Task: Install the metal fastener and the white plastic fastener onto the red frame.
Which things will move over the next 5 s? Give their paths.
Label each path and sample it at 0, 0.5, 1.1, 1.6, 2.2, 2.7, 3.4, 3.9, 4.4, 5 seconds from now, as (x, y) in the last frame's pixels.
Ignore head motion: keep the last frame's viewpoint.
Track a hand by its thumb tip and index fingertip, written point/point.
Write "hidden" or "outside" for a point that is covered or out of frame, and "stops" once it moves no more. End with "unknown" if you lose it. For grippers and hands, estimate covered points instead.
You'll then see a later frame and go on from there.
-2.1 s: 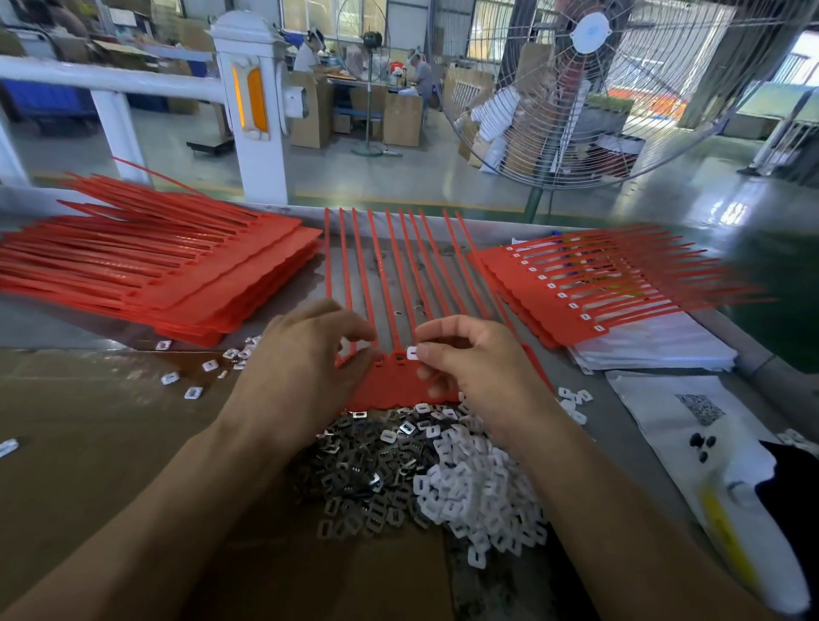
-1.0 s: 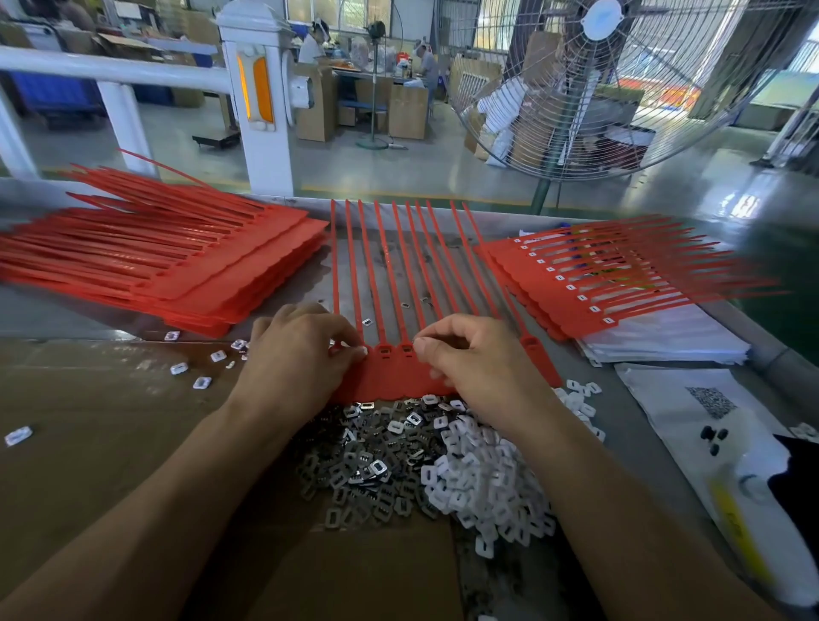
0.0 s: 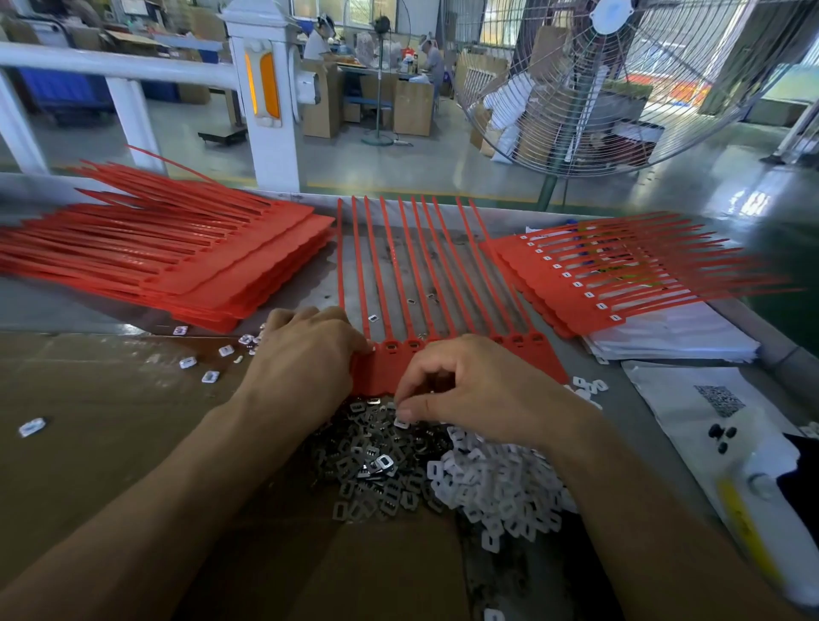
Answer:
white plastic fastener: (402, 423) (393, 425) (418, 349) (393, 338) (385, 346) (387, 348) hidden hidden (389, 346) (389, 346)
left hand: (345, 343)/(382, 328) (361, 342)/(375, 343) (329, 337)/(361, 328) (359, 340)/(358, 333) (357, 341)/(361, 332) (359, 341)/(360, 333) (359, 350)/(362, 335) (358, 352)/(363, 336) (372, 337)/(359, 338) (370, 336)/(361, 338)
right hand: (392, 411)/(399, 404) (388, 422)/(396, 418) (413, 343)/(406, 345) (392, 332)/(387, 329) (385, 337)/(376, 333) (406, 341)/(384, 337) (374, 350)/(355, 349) (376, 349)/(359, 348) (424, 368)/(427, 374) (421, 393)/(428, 391)

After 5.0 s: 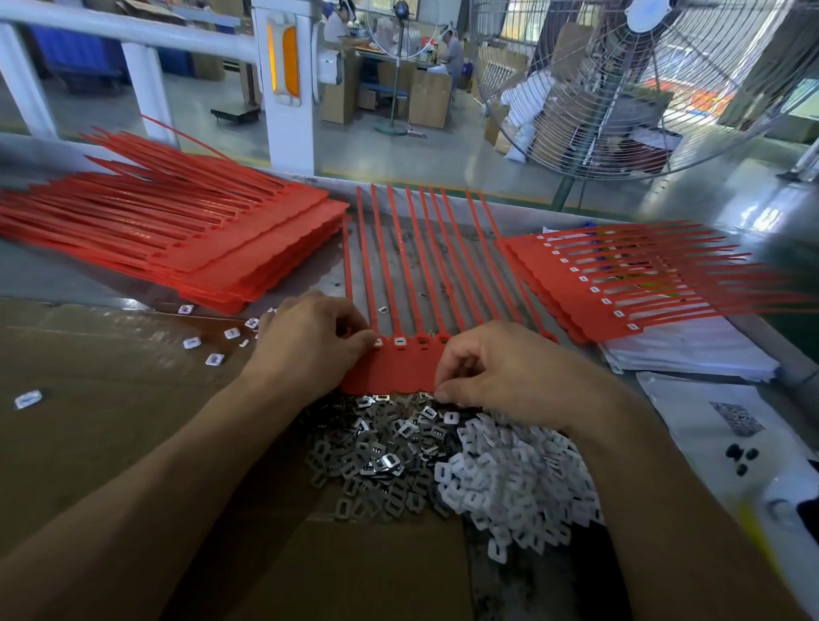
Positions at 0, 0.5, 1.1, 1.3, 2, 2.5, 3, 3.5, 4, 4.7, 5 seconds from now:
white plastic fastener: (442, 397) (434, 342) (420, 339) stops
white plastic fastener: (450, 417) (450, 417) (450, 417) (450, 417) (450, 417) (450, 417) (445, 420) (458, 339) (446, 336) stops
left hand: (381, 329)/(371, 331) (385, 335)/(392, 320) (387, 340)/(399, 324) stops
right hand: (431, 391)/(438, 390) (433, 333)/(424, 334) (424, 326)/(409, 324) (438, 323)/(418, 319) (437, 345)/(417, 343) (447, 363)/(436, 355) (439, 426)/(447, 415) (462, 333)/(458, 327) (445, 329)/(440, 320) (455, 340)/(441, 326) (458, 338)/(439, 337)

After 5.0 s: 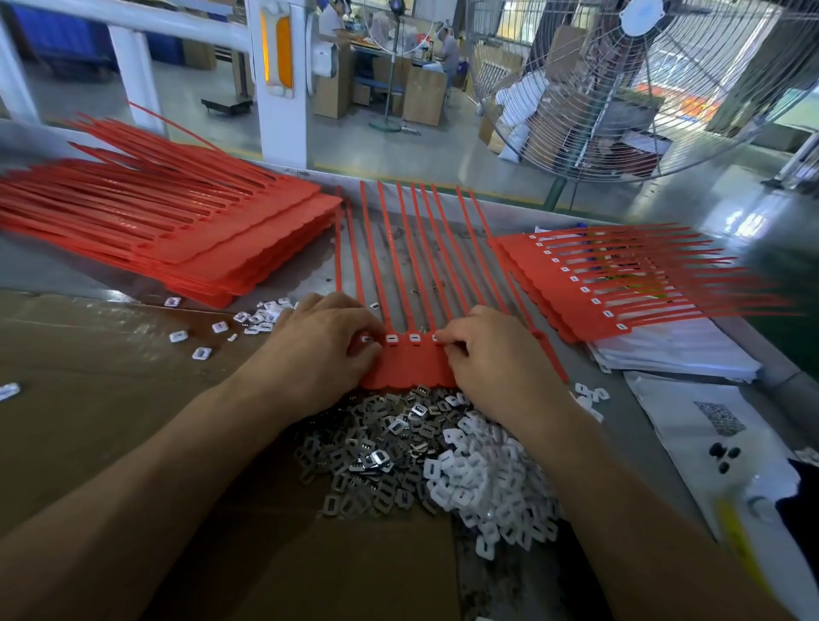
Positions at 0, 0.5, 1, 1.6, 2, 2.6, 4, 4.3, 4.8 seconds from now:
white plastic fastener: hidden (452, 400) (452, 398) (465, 336) (459, 339) stops
white plastic fastener: hidden hidden hidden hidden hidden hidden (476, 396) (477, 397) (488, 345)
right hand: (449, 335)/(431, 334) (457, 342)/(433, 333) (455, 402)/(458, 396) (464, 332)/(461, 324) (456, 337)/(454, 328) (478, 339)/(456, 334) (474, 396)/(474, 387) (477, 397)/(478, 387) (488, 339)/(484, 338)

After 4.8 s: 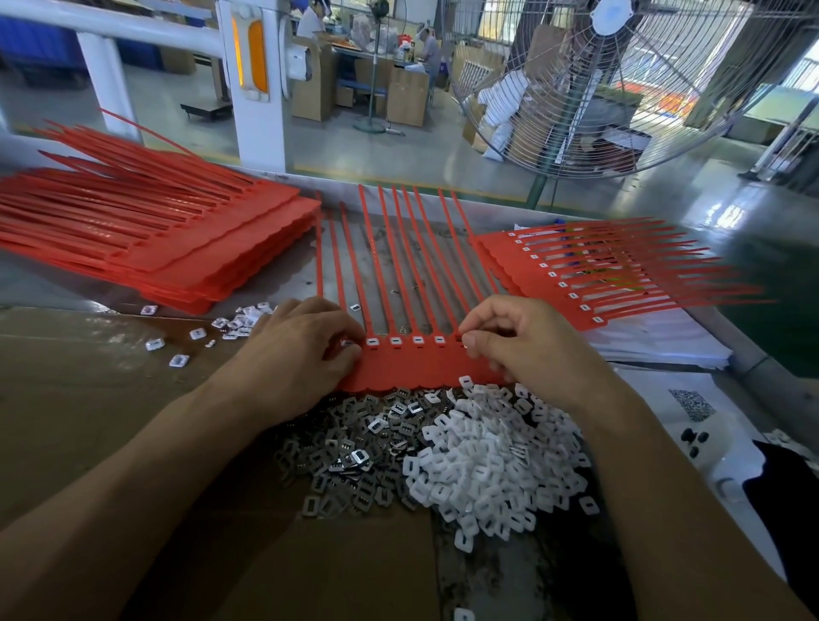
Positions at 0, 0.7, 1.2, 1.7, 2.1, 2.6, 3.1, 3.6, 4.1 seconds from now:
white plastic fastener: (466, 382) (466, 382) (466, 382) (466, 382) (466, 382) (466, 382) (466, 382) (463, 383) (470, 350)
right hand: (466, 336)/(462, 336) (471, 314)/(469, 324) (462, 317)/(461, 327) (466, 321)/(463, 337) (465, 326)/(466, 340) (475, 339)/(455, 334) (478, 347)/(456, 349) (453, 382)/(464, 374) (465, 349)/(475, 345)

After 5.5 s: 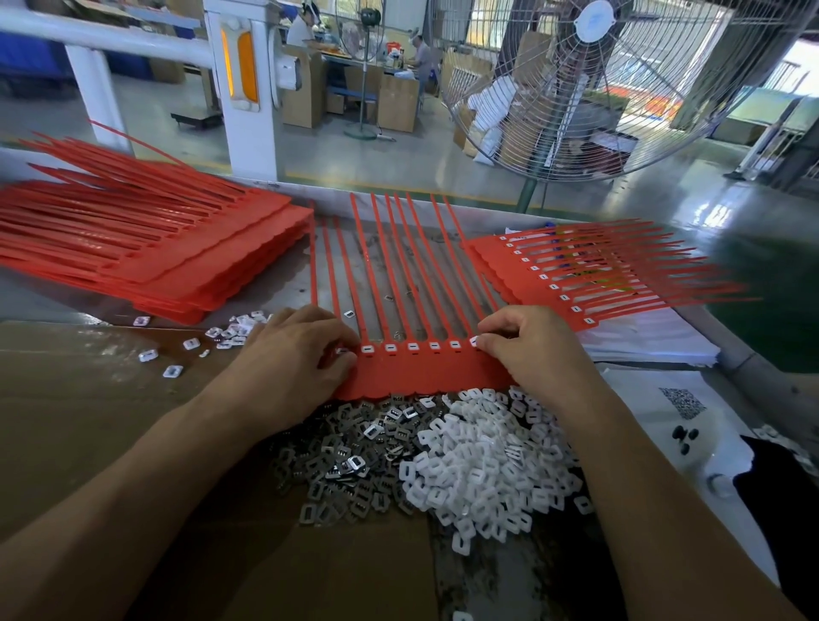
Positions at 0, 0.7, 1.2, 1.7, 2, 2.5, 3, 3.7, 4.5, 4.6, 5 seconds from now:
white plastic fastener: hidden hidden hidden hidden (467, 397) (465, 398) (495, 333) stops
right hand: (479, 333)/(476, 327) (490, 347)/(478, 355) (483, 342)/(478, 346) (494, 345)/(474, 348) (472, 357)/(468, 362) (462, 401)/(466, 391) (495, 325)/(494, 323) (498, 331)/(490, 326) stops

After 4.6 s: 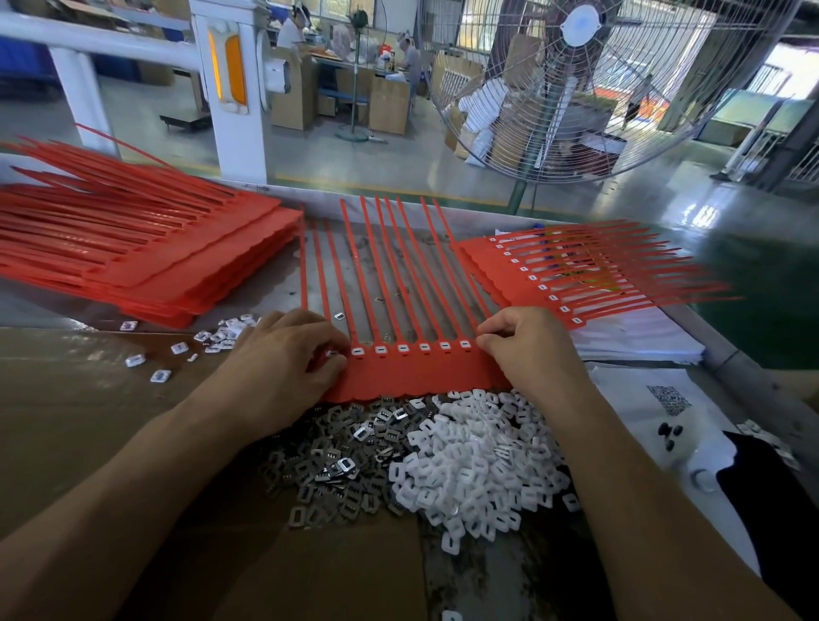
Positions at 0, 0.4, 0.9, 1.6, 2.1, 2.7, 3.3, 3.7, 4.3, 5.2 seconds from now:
right hand: (481, 334)/(476, 327) (487, 334)/(478, 326) (488, 332)/(482, 327) (491, 337)/(484, 346) (488, 344)/(490, 348) (497, 337)/(478, 337) (493, 346)/(477, 350) (494, 341)/(478, 351) (495, 343)/(477, 352) (437, 403)/(444, 400)

